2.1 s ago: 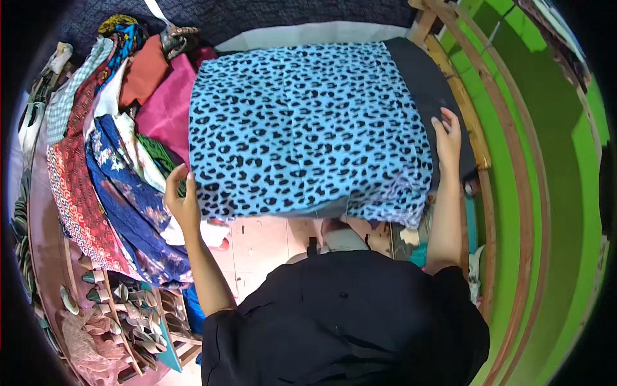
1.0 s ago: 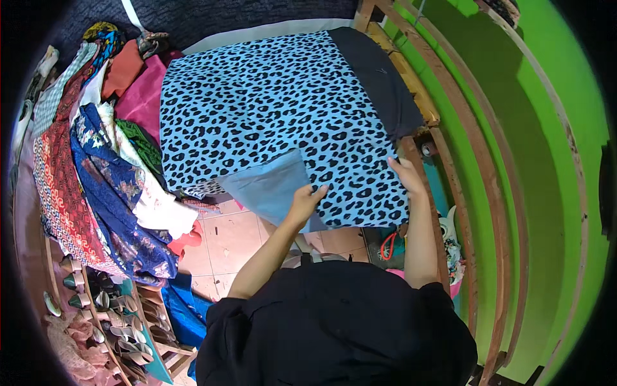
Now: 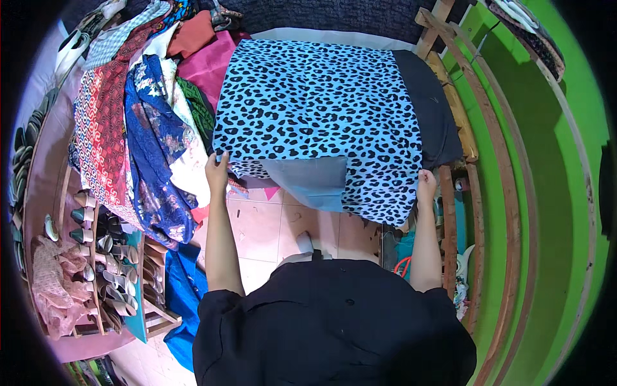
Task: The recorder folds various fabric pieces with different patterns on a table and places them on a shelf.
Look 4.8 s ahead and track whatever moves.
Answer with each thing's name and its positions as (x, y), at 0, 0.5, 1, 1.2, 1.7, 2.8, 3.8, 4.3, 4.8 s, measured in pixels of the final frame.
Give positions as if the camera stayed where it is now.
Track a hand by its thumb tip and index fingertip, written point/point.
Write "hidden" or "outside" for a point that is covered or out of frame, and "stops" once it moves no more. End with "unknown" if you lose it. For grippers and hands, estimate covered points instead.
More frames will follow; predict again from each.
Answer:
blue leopard-print fabric: (320, 121) (325, 117) (325, 122) (324, 128) (325, 136) (323, 89) (312, 113) stops
left hand: (226, 152)/(224, 153) (227, 156)/(213, 157) (248, 168)/(238, 159) (250, 181)/(247, 171) (221, 187)/(222, 181) (193, 85)/(196, 86) (201, 110)/(201, 115) (214, 96)/(215, 88) (224, 112)/(215, 118)
right hand: (419, 170)/(418, 172) (409, 180)/(407, 180) (398, 208)/(399, 203) (406, 213)/(407, 207) (432, 223)/(424, 196) (421, 68)/(422, 72) (405, 131)/(410, 125) (411, 122)/(414, 122) (404, 127)/(414, 124)

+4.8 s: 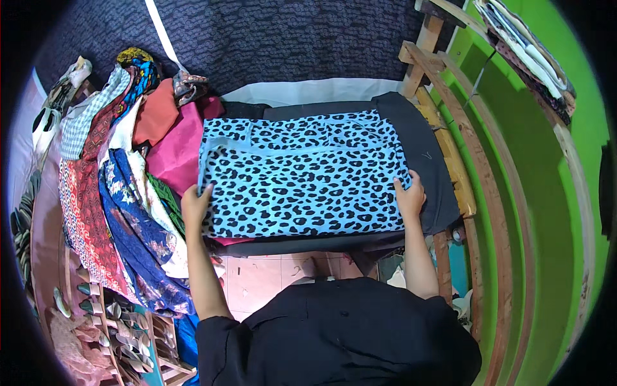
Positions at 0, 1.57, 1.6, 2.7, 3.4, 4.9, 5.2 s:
blue leopard-print fabric: (303, 179) (305, 174) (305, 172) (308, 195) (308, 179) (327, 187) (327, 187)
left hand: (211, 186)/(203, 192) (198, 204)/(197, 201) (198, 193)/(193, 192) (299, 180)/(290, 164) (261, 169)/(262, 155) (331, 226)/(331, 201) (380, 215)/(385, 191)
right hand: (399, 179)/(409, 173) (424, 182)/(417, 174) (423, 169)/(418, 161) (328, 166)/(331, 159) (379, 161)/(365, 145) (403, 210)/(424, 209) (396, 215)/(417, 210)

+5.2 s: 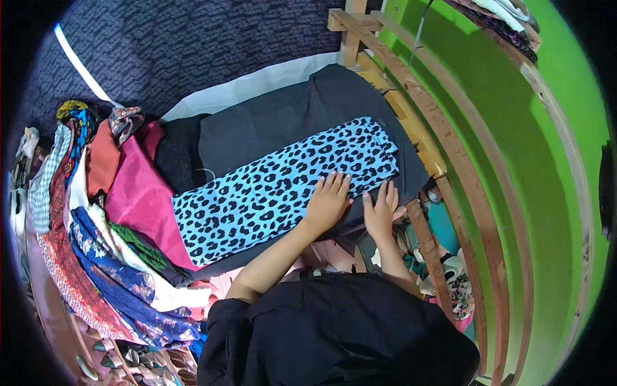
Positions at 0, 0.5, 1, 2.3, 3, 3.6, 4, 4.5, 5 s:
blue leopard-print fabric: (285, 189) (281, 187) (288, 194) (272, 203) (270, 199) (265, 199) (261, 210) (267, 207) (226, 216)
left hand: (349, 201)/(347, 176) (334, 186)/(335, 174) (329, 187)/(319, 164) (234, 164)/(279, 150) (314, 152)/(290, 128) (282, 190)/(271, 175) (315, 184)/(308, 156) (317, 184)/(291, 161) (198, 248)/(217, 216)
right hand: (366, 195)/(386, 184) (344, 193)/(374, 175) (369, 165)/(370, 153) (330, 219)/(306, 207) (326, 191)/(369, 174) (348, 208)/(324, 193) (349, 209)/(323, 200) (336, 195)/(339, 169) (256, 249)/(229, 238)

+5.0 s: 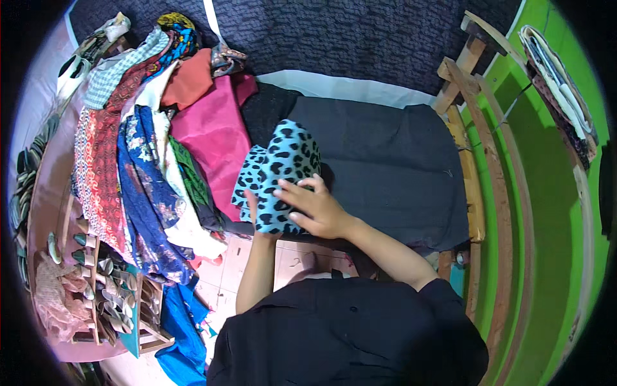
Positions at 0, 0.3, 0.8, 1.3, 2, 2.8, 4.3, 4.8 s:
blue leopard-print fabric: (280, 179) (270, 189) (272, 187) (274, 192) (292, 193) (523, 20) (573, 85) (573, 85)
left hand: (240, 191)/(275, 172) (239, 204)/(227, 192) (245, 194)/(238, 187) (236, 216)/(212, 212) (276, 220)/(274, 211) outside (290, 203)/(289, 196) (206, 244)/(196, 239)
right hand: (294, 217)/(278, 194) (252, 215)/(242, 189) (289, 203)/(286, 178) (289, 177)/(290, 157) (322, 199)/(336, 199) (509, 67)/(518, 59) (337, 175)/(341, 151) (284, 225)/(282, 210)

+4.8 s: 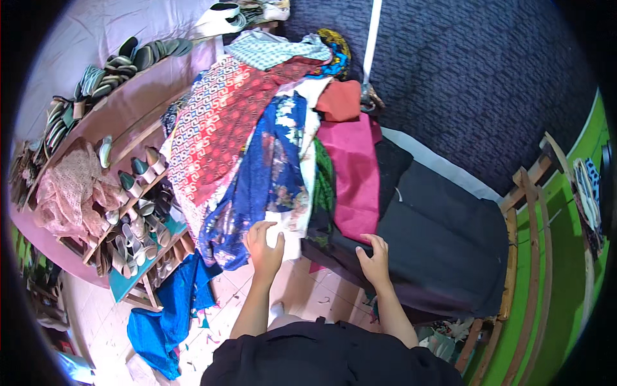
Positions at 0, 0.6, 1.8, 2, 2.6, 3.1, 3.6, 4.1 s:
gray and white checked fabric: (275, 49) (275, 49) (284, 49) (278, 41) (248, 143) (290, 186) (344, 333) (330, 326)
left hand: (280, 236)/(274, 226) (242, 197)/(239, 192) (287, 77)/(286, 69) (249, 38)/(251, 36) (251, 256)/(257, 255) (276, 237)/(266, 210) (335, 281)/(341, 276) (296, 239)/(295, 227)
right hand: (359, 251)/(363, 238) (309, 250)/(314, 238) (265, 150)/(272, 129) (261, 151)/(268, 130) (290, 162)/(291, 153) (321, 236)/(315, 228) (377, 345)/(377, 336) outside/(404, 383)

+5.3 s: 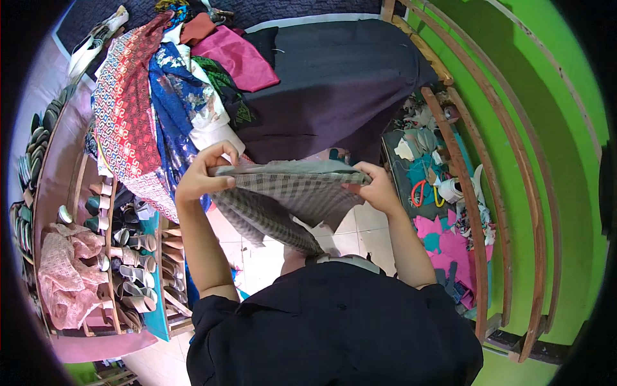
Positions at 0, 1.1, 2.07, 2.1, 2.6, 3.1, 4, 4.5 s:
gray and white checked fabric: (287, 198) (346, 219) (333, 218) (333, 217) (310, 175) (304, 153) (301, 138) (307, 141)
left hand: (233, 182)/(233, 163) (341, 202)/(332, 184) (329, 190)/(327, 182) (327, 189)/(325, 181) (294, 99)/(287, 96) (297, 71)/(288, 66) (202, 100)/(199, 104) (204, 102)/(205, 105)
right hand: (345, 188)/(347, 178) (349, 195)/(340, 192) (340, 198)/(334, 187) (339, 197)/(333, 185) (334, 196)/(337, 176) (328, 184)/(327, 174) (389, 124)/(387, 109) (414, 110)/(406, 99)

